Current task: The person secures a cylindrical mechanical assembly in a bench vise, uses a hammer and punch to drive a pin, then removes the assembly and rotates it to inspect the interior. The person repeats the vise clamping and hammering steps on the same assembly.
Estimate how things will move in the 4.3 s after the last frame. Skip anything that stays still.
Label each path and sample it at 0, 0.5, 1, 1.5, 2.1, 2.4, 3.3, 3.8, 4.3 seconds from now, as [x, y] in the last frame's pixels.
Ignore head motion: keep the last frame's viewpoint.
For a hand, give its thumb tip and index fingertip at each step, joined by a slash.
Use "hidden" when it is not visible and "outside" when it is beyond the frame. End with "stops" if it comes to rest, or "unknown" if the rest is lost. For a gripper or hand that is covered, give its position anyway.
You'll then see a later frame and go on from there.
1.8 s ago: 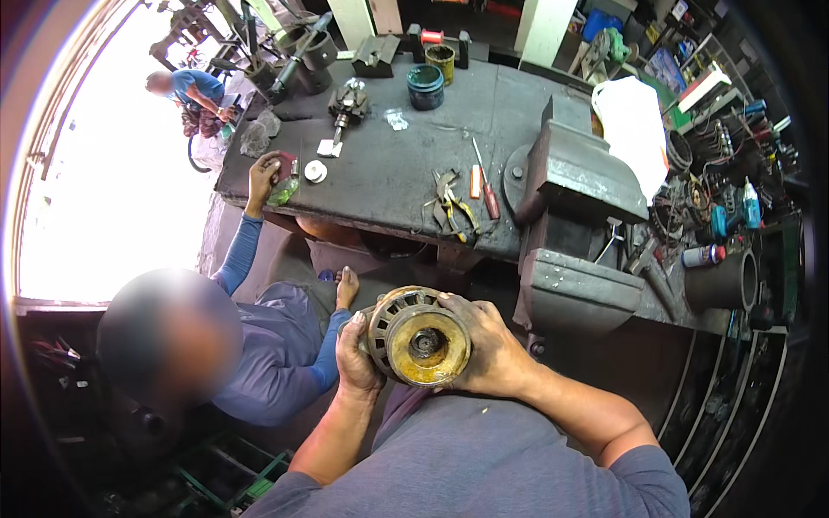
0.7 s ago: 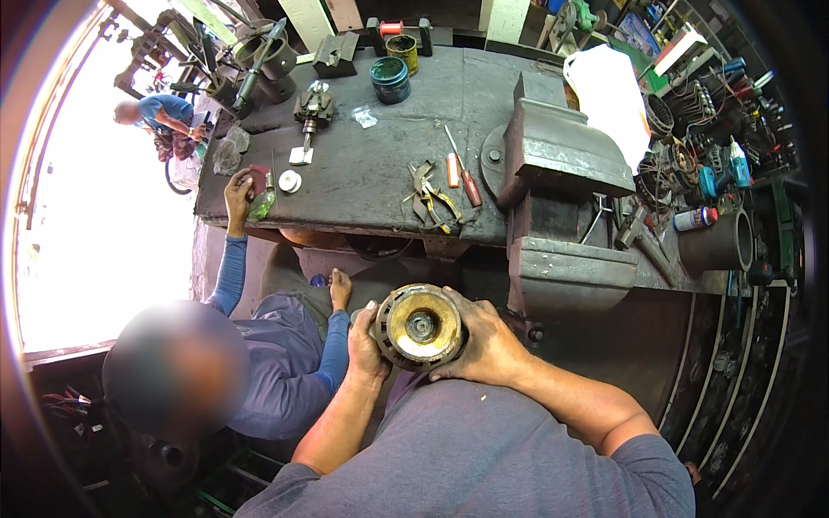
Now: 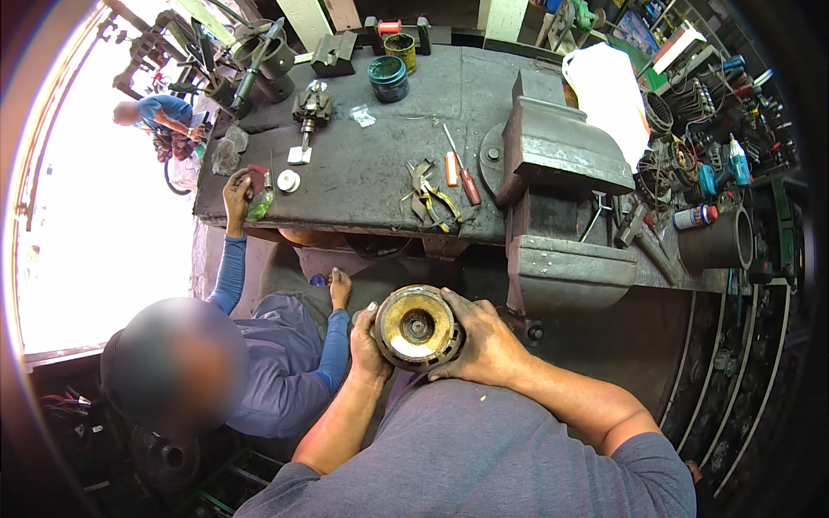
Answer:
yellow alternator assembly with pulley: [417, 328] [418, 329] [418, 328] [417, 327] [422, 326] [423, 326] [404, 258] [455, 185] [497, 185]
left hand: [371, 306]/[392, 302] [371, 306]/[391, 302] [368, 305]/[387, 297] [365, 303]/[382, 295] [369, 301]/[383, 296] [369, 303]/[384, 298] [383, 253]/[366, 237] [441, 180]/[414, 153] [493, 178]/[457, 152]
right hand: [435, 380]/[447, 288] [435, 380]/[447, 290] [435, 379]/[443, 289] [434, 380]/[446, 288] [439, 379]/[450, 290] [440, 379]/[453, 292] [478, 377]/[480, 320] [580, 359]/[584, 327] [588, 342]/[591, 316]

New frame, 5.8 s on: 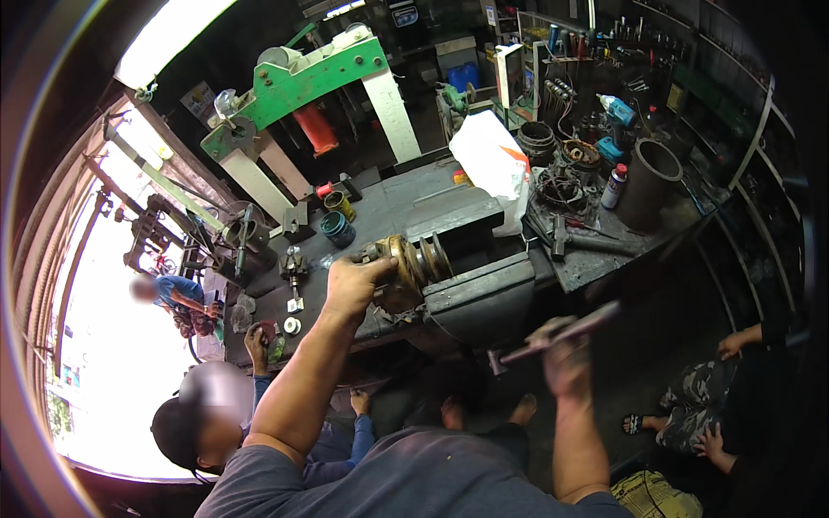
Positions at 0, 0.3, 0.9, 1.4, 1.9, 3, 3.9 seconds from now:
steel vise handle: [554, 337] [461, 375] [500, 372] [434, 366] [458, 381] [462, 380] [468, 380]
right hand: [556, 338]/[549, 326] [425, 421]/[406, 395] [495, 380]/[517, 361] [440, 408]/[425, 363] [444, 394]/[453, 377] [493, 373]/[496, 363] [500, 371]/[520, 368]

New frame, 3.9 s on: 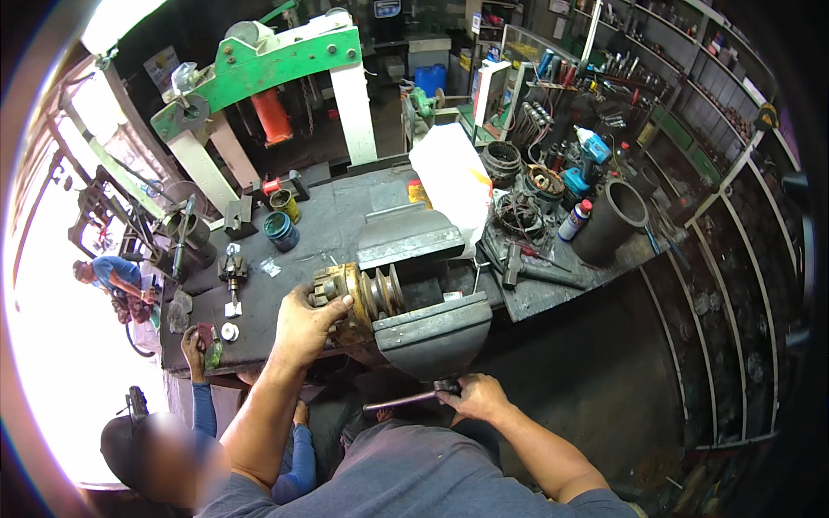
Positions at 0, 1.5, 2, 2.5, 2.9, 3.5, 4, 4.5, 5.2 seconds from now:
steel vise handle: [409, 399] [481, 388] [468, 393] [461, 388] [478, 378] [368, 416] [334, 424] [340, 422] [422, 402]
left hand: [348, 299]/[336, 288] [351, 299]/[313, 294] [339, 295]/[312, 292] [331, 342]/[307, 354] [428, 391]/[423, 390] [246, 420]/[272, 427] [222, 414]/[236, 426] [223, 399]/[237, 412] [305, 417]/[317, 418]
right hand: [444, 396]/[464, 392] [524, 376]/[524, 367] [503, 383]/[502, 377] [508, 378]/[499, 365] [508, 373]/[508, 368] [522, 298]/[518, 277] [505, 288]/[505, 270] [507, 286]/[505, 272] [512, 287]/[514, 273]

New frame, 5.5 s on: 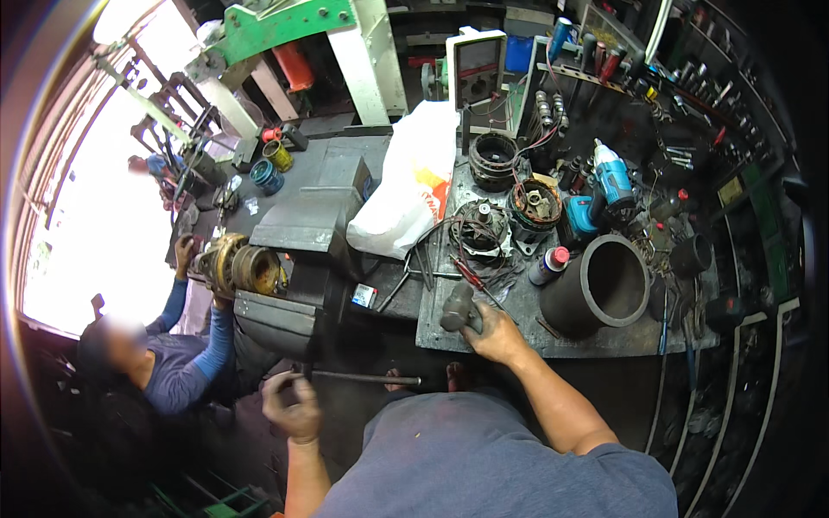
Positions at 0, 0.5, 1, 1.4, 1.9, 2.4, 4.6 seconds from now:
short sledge hammer: [466, 315] [496, 345] [497, 343] [496, 344] [456, 366] [413, 394] [411, 343]
red-handled punch screwdriver: [471, 278] [482, 275] [475, 270] [331, 318] [371, 372] [341, 381] [326, 292]
left hand: [303, 379]/[287, 369] [477, 268]/[432, 254] [472, 261]/[449, 255] [359, 319]/[356, 296] [393, 364]/[375, 366] [367, 366]/[349, 370] [342, 325]/[356, 294]
right hand: [460, 328]/[473, 314] [485, 351]/[493, 342] [488, 347]/[496, 342] [487, 349]/[496, 342] [460, 368]/[455, 347] [453, 396]/[437, 365] [411, 372]/[422, 361]

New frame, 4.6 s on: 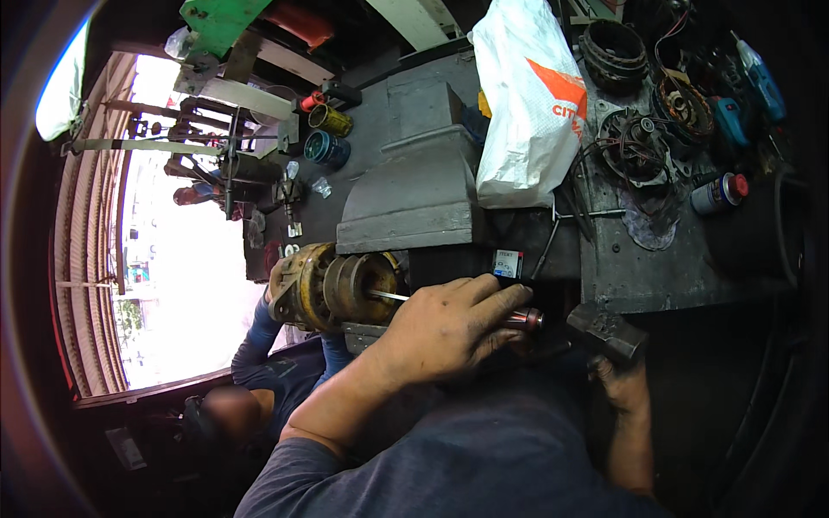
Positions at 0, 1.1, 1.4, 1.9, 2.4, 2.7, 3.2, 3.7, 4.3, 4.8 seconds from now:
short sledge hammer: [605, 341] [687, 317] [602, 304] [663, 323] [621, 312] [694, 316] [635, 309] [676, 314] [713, 314] [605, 307]
red-handled punch screwdriver: [492, 315] [498, 283] stops
left hand: [511, 340]/[523, 290] [515, 303]/[509, 272] [520, 304]/[513, 268] [525, 301]/[516, 270] [523, 301]/[516, 269] [522, 304]/[514, 271] [520, 302]/[509, 273] [517, 304]/[508, 279] [517, 306]/[508, 274] [518, 305]/[510, 271]
right hand: [591, 362]/[595, 338] [704, 312]/[667, 292] [614, 301]/[581, 301] [684, 312]/[650, 285] [613, 306]/[595, 304] [716, 290]/[682, 278] [629, 299]/[611, 299] [710, 282]/[673, 269] [750, 293]/[715, 272] [599, 314]/[590, 312]

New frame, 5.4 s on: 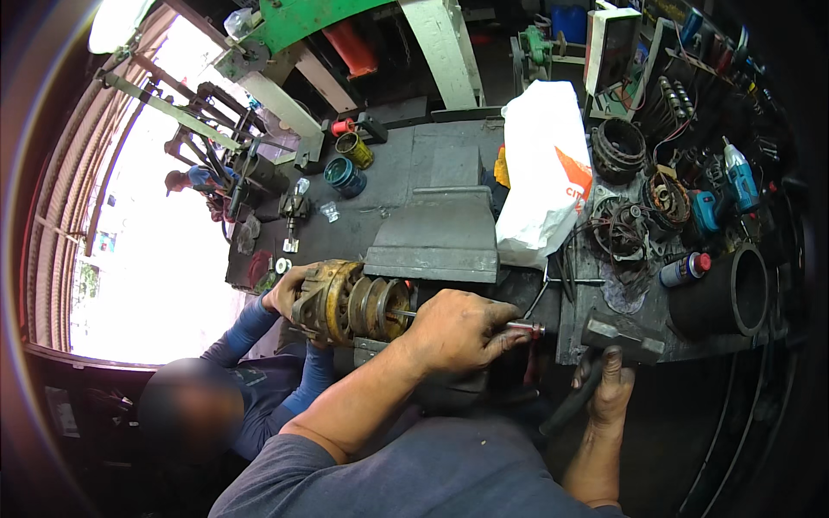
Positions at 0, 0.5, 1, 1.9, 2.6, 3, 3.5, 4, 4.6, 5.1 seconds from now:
short sledge hammer: [611, 355] [666, 361] [592, 356] [671, 357] [657, 355] [601, 358] [667, 353] [599, 356] [572, 350] [586, 348]
right hand: [613, 350]/[589, 355] [708, 342]/[674, 325] [595, 356]/[581, 353] [704, 345]/[671, 332] [684, 338]/[650, 325] [595, 356]/[569, 369] [703, 335]/[671, 319] [596, 356]/[578, 343] [560, 363]/[549, 373] [577, 355]/[561, 359]

